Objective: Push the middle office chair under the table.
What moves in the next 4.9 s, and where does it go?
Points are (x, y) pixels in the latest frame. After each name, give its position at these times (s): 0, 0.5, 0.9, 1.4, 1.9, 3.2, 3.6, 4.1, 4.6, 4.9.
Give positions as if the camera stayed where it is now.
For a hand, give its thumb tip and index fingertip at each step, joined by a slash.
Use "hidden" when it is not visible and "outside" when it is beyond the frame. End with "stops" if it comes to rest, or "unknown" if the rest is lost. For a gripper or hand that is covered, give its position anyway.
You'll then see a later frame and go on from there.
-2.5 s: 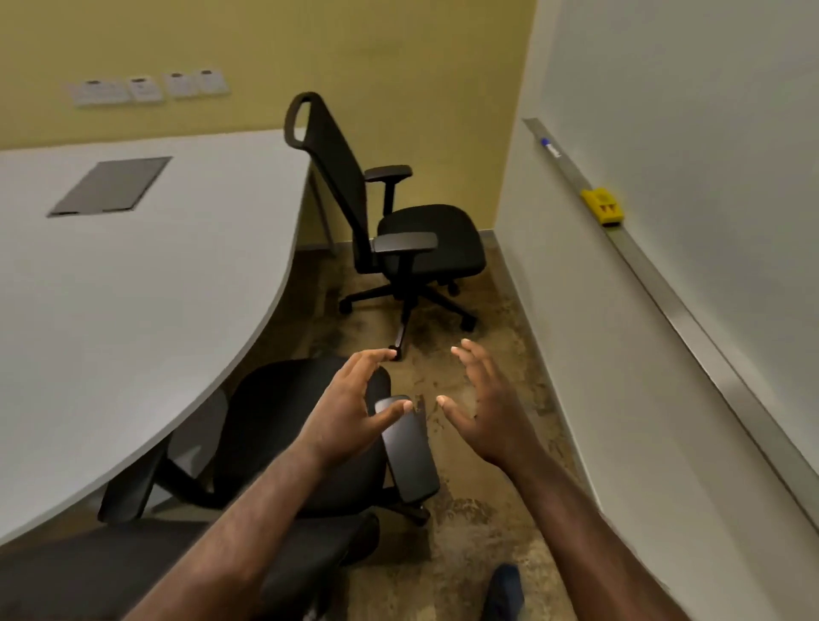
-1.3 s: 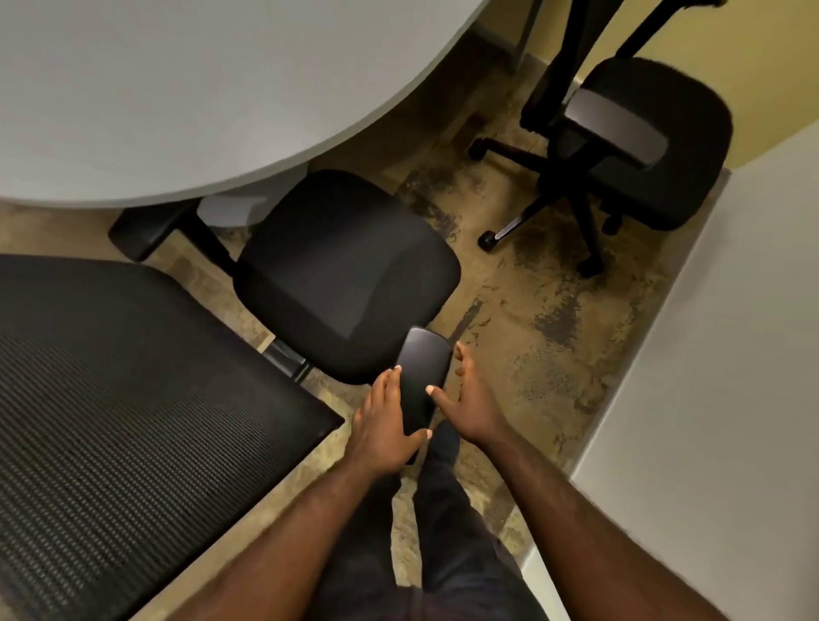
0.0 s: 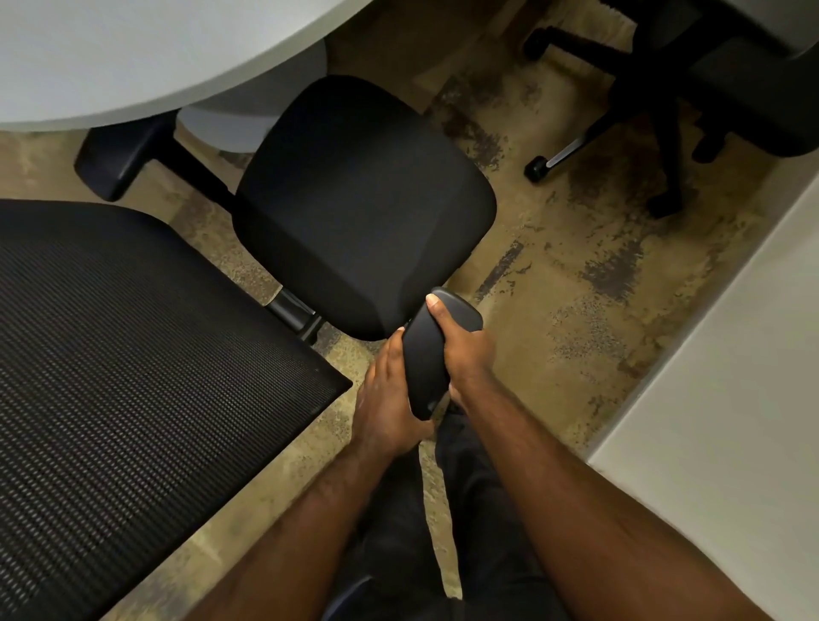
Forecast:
left hand: (442, 420)/(399, 327) (427, 426)/(395, 331) (418, 425)/(397, 332) (416, 414)/(394, 332) (413, 417)/(395, 332) (415, 430)/(380, 346) (413, 423)/(385, 339) (413, 420)/(388, 337) (413, 416)/(396, 334) (420, 417)/(394, 330)
right hand: (430, 295)/(453, 321) (430, 302)/(447, 329) (434, 307)/(447, 330) (432, 310)/(444, 333) (433, 313)/(443, 335) (435, 337)/(445, 329) (440, 339)/(457, 321) (435, 386)/(411, 320) (437, 387)/(418, 319) (443, 384)/(415, 315)

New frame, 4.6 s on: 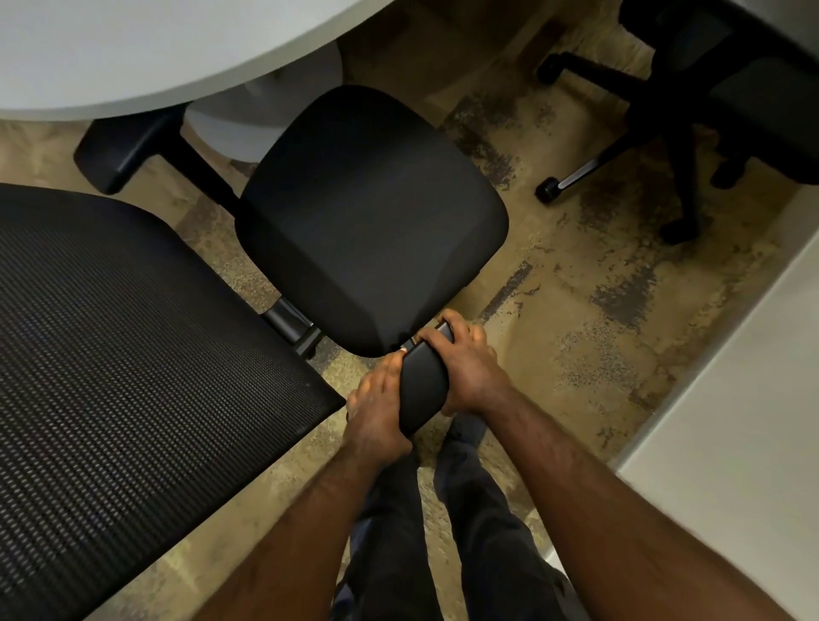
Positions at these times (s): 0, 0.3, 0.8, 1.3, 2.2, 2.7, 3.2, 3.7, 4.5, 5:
black mesh-back office chair: (298, 275) (299, 278) (175, 411) (175, 411) (175, 411) (162, 381) (132, 376) (214, 366) (235, 257) (224, 180)
left hand: (412, 441)/(397, 349) (419, 442)/(396, 345) (445, 416)/(379, 312) (330, 320)/(252, 182) outside outside outside outside outside outside
right hand: (440, 410)/(421, 335) (446, 407)/(419, 330) (426, 404)/(431, 280) (343, 291)/(415, 138) outside outside outside outside outside/(259, 261) (19, 114)/(257, 53)

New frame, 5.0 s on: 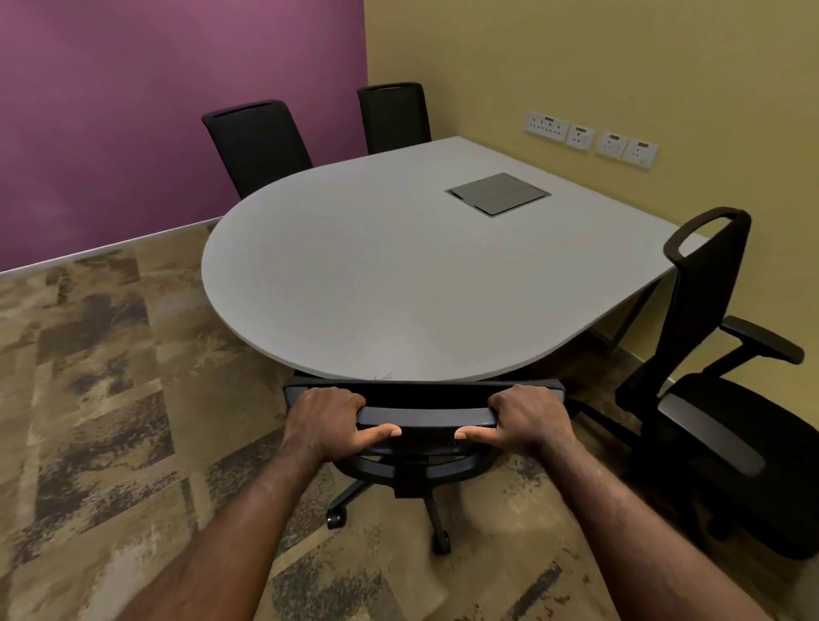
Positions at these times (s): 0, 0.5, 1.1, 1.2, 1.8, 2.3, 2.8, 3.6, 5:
black mesh-back office chair: (416, 438) (425, 416) (425, 409) (427, 409) (430, 405) (417, 408) (425, 420) (448, 426) (468, 398)
left hand: (400, 426)/(349, 424) (413, 393)/(364, 397) (418, 381)/(371, 386) (421, 380)/(374, 386) (424, 375)/(374, 381) (401, 375)/(355, 378) (417, 397)/(369, 400) (448, 403)/(395, 406) (491, 363)/(440, 374)
right hand: (453, 430)/(507, 426) (462, 396)/(508, 390) (468, 382)/(512, 375) (471, 381)/(512, 374) (473, 374)/(512, 368) (455, 377)/(498, 373) (468, 399)/(511, 394) (501, 405)/(542, 397) (535, 359)/(566, 350)

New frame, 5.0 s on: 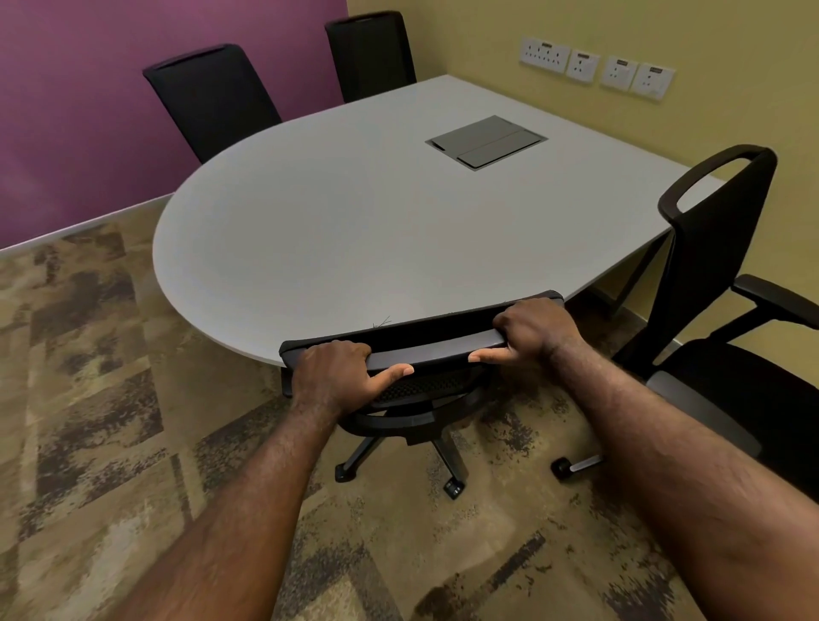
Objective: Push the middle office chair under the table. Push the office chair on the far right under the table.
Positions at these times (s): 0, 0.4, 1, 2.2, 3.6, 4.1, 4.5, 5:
black mesh-back office chair: (420, 388) (422, 390) (571, 322) stops
black mesh-back office chair: (691, 359) (691, 359) (691, 359) (691, 359) (703, 339) (726, 329) (742, 317) (756, 315)
left hand: (410, 366)/(358, 377) (415, 372)/(359, 385) (467, 335)/(431, 300) (758, 211)/(734, 171) (699, 237)/(680, 215) (693, 216)/(668, 198) (695, 210)/(673, 211) (697, 217)/(674, 218)
right hand: (469, 357)/(515, 340) (473, 363)/(514, 344) (550, 323)/(565, 280) outside (771, 267)/(794, 263) (731, 240)/(756, 230) (677, 257)/(706, 234) (684, 267)/(708, 247)

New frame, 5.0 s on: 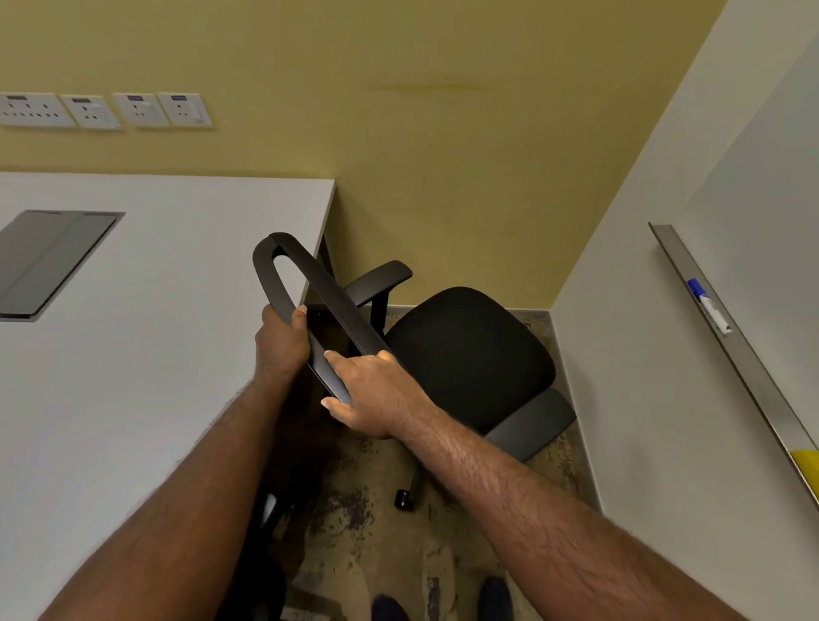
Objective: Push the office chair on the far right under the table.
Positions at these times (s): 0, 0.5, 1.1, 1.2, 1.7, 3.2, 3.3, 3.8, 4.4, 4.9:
black mesh-back office chair: (416, 371) (467, 364) (458, 373) (456, 373) (452, 370) (437, 376) (436, 376) (439, 376) (427, 364) (427, 364)
left hand: (300, 307)/(285, 310) (481, 322)/(461, 283) (535, 447)/(515, 398) (538, 456)/(518, 401) (534, 462)/(512, 406) (522, 470)/(505, 416) (523, 469)/(505, 415) (527, 451)/(505, 398) (530, 368)/(515, 317) (403, 305)/(406, 266)
right hand: (322, 396)/(330, 347) (490, 355)/(506, 331) (547, 411)/(577, 410) (547, 409)/(568, 416) (539, 408)/(531, 419) (529, 418)/(524, 425) (529, 418)/(524, 426) (542, 413)/(552, 423) (529, 345)/(538, 346) (428, 309)/(438, 303)

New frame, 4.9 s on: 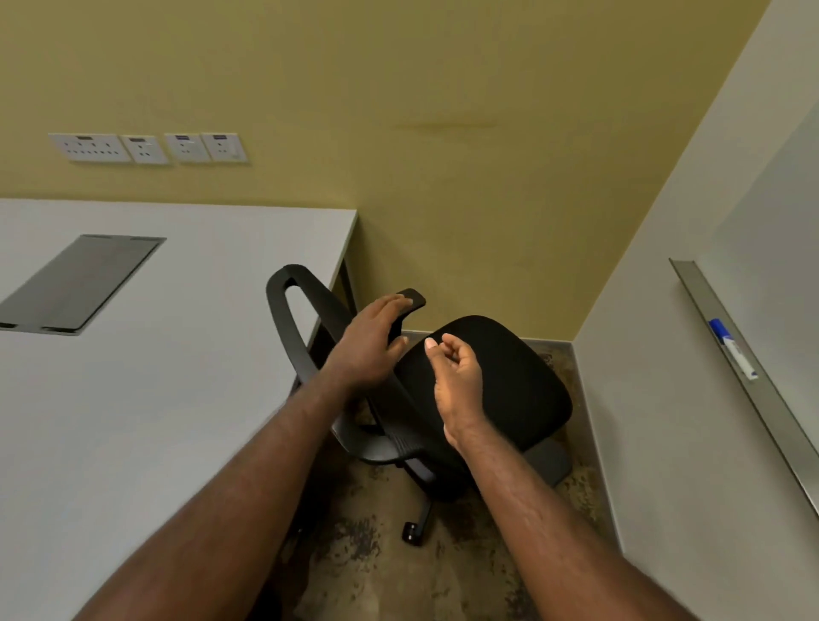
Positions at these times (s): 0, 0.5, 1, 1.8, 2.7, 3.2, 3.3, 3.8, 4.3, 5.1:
black mesh-back office chair: (429, 403) (414, 399) (416, 388) (474, 427) (472, 427) (434, 392) (423, 384) (387, 357) (375, 331) (356, 307)
left hand: (400, 338)/(404, 300) (315, 336)/(316, 333) (334, 364)/(314, 380) (500, 504)/(443, 481) (561, 503)/(494, 502) (509, 416)/(457, 432) (498, 398)/(448, 418) (463, 331)/(423, 360) (442, 270)/(416, 304) (406, 235)/(392, 263)
right hand: (423, 343)/(435, 337) (299, 391)/(326, 357) (320, 422)/(362, 426) (530, 505)/(545, 501) (587, 486)/(605, 481) (530, 398)/(539, 389) (516, 381)/(524, 373) (470, 323)/(473, 314) (439, 274)/(438, 266) (405, 239)/(403, 232)

